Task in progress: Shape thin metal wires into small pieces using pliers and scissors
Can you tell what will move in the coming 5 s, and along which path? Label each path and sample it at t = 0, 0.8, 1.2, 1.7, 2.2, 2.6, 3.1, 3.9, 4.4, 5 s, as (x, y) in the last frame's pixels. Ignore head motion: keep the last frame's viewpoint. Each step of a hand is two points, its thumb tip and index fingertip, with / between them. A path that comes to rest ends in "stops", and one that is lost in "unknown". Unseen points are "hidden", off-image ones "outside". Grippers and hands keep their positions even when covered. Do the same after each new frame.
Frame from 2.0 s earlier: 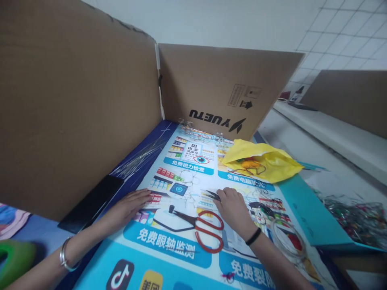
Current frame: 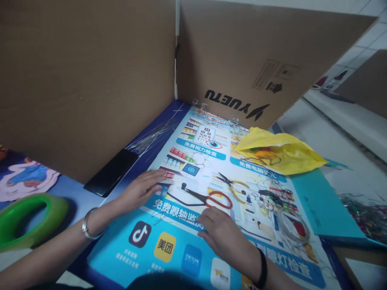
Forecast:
left hand: (160, 187)/(169, 177) (166, 237)/(180, 222) (186, 214)/(194, 206) (203, 184)/(207, 187) (162, 129)/(163, 130) (153, 135)/(154, 136) (147, 138)/(149, 140) (145, 135)/(145, 136) (147, 135)/(149, 137) (160, 143)/(157, 140)
right hand: (201, 229)/(199, 224) (217, 230)/(215, 233) (216, 228)/(212, 231) (201, 189)/(201, 196) (201, 176)/(198, 179) (198, 172)/(195, 174) (193, 176)/(192, 179) stops

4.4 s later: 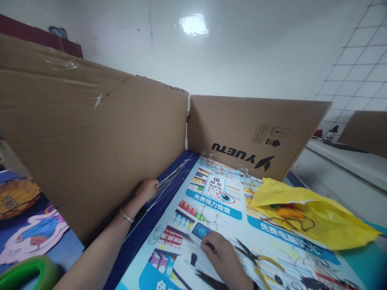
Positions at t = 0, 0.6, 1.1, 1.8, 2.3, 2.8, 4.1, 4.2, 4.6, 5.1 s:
small bunch of thin silver wires: hidden hidden hidden hidden hidden hidden hidden hidden (171, 162) (192, 153)
left hand: (158, 186)/(159, 188) (170, 195)/(167, 192) unknown
right hand: (204, 245)/(203, 250) (205, 246)/(202, 250) (205, 247)/(203, 251) (204, 247)/(202, 251) (205, 247)/(202, 251) (205, 247)/(202, 251) (204, 248)/(201, 251) (204, 247)/(202, 251) (204, 246)/(201, 251) (228, 219)/(226, 220)

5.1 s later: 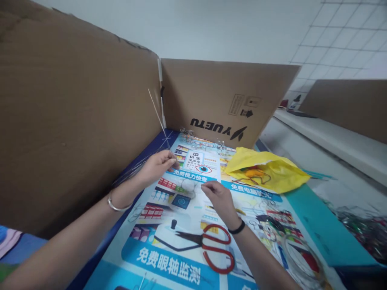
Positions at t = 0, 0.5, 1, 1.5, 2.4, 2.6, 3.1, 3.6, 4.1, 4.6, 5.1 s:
yellow-handled pliers: (228, 213) (228, 213) (228, 213) (228, 213) (228, 213) (228, 213) (228, 213) (226, 213) (226, 213) (231, 210) (233, 199)
small bunch of thin silver wires: (163, 129) (205, 165) (206, 175) (210, 188) (212, 190) (208, 190) (209, 179) (210, 181) (214, 194) stops
left hand: (176, 160)/(177, 163) (208, 183)/(209, 183) (207, 185)/(209, 187) (211, 189)/(214, 192) (214, 192)/(216, 193) (213, 195)/(215, 194) (210, 193)/(211, 197) (210, 189)/(211, 193) (210, 193)/(212, 196) stops
right hand: (202, 187)/(201, 188) (214, 187)/(211, 189) (209, 195)/(207, 200) (207, 195)/(207, 200) (208, 200)/(203, 198) (205, 200)/(203, 202) (227, 204)/(223, 205) (237, 223)/(226, 211) (238, 221)/(223, 210) (236, 214)/(228, 207) (230, 198)/(230, 200)

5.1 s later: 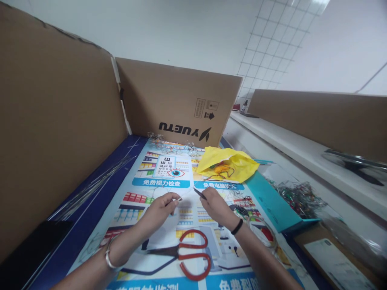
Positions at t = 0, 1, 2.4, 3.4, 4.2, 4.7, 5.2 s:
red-handled scissors: (181, 252) (181, 252) (204, 222) (199, 227) (194, 227) (204, 233) (205, 251)
small bunch of thin silver wires: (184, 197) (178, 194) (182, 201) (183, 219) (180, 218) (179, 202) (177, 194)
left hand: (179, 200)/(182, 202) (176, 195)/(178, 192) (181, 199)/(184, 204) (183, 216)/(183, 220) (181, 218)/(178, 222) (178, 202)/(178, 206) (171, 193)/(173, 196)
right hand: (203, 198)/(203, 200) (200, 266)/(190, 249) (196, 228)/(195, 219) (186, 228)/(194, 239) (188, 236)/(187, 237) (196, 240)/(203, 236) (211, 207)/(210, 209)

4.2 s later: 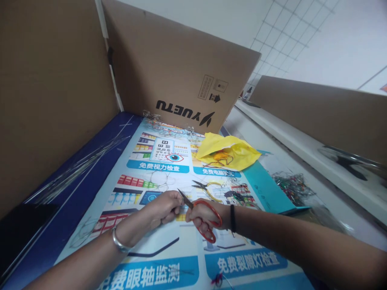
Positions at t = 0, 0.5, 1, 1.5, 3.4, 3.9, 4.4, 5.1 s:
red-handled scissors: (196, 212) (206, 218) (206, 234) (206, 234) (206, 234) (201, 228) (211, 220) (206, 215)
small bunch of thin silver wires: (183, 204) (182, 188) (179, 180) (181, 179) (184, 179) (188, 185) (188, 192) (190, 202)
left hand: (183, 204)/(181, 208) (181, 189)/(181, 192) (174, 178)/(175, 182) (172, 175)/(172, 178) (181, 188)/(184, 195) (185, 194)/(190, 189) (187, 197)/(192, 198) (193, 204)/(190, 214)
right hand: (190, 221)/(188, 222) (198, 225)/(203, 221) (212, 193)/(210, 195) (206, 178)/(204, 180) (200, 222)/(202, 223) (216, 244)/(200, 217) (209, 230)/(205, 220) (195, 219)/(199, 220)

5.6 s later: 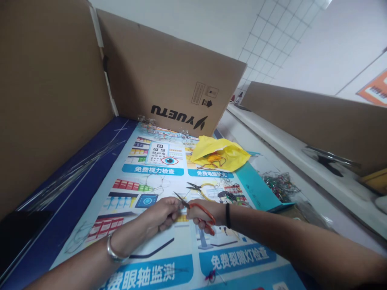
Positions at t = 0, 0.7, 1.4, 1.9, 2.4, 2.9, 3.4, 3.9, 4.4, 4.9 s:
red-handled scissors: (193, 209) (193, 210) (214, 187) (202, 175) stops
small bunch of thin silver wires: (182, 206) (182, 207) (174, 188) (170, 184) (165, 182) (165, 182) (159, 181) (170, 190) (172, 190) (174, 191)
left hand: (180, 211)/(181, 211) (181, 210)/(181, 208) (176, 194)/(177, 196) (170, 186)/(172, 186) (167, 183)/(169, 184) (163, 182)/(166, 183) (160, 180)/(163, 181) (167, 184)/(170, 183) (171, 188)/(174, 185) (175, 191)/(176, 188)
right hand: (189, 220)/(194, 220) (191, 222)/(194, 219) (209, 190)/(208, 184) (196, 192)/(198, 195) (181, 186)/(183, 189) (176, 191)/(181, 187) (178, 189)/(178, 184) (177, 193)/(177, 193) (174, 195)/(173, 196) (174, 197)/(173, 200)

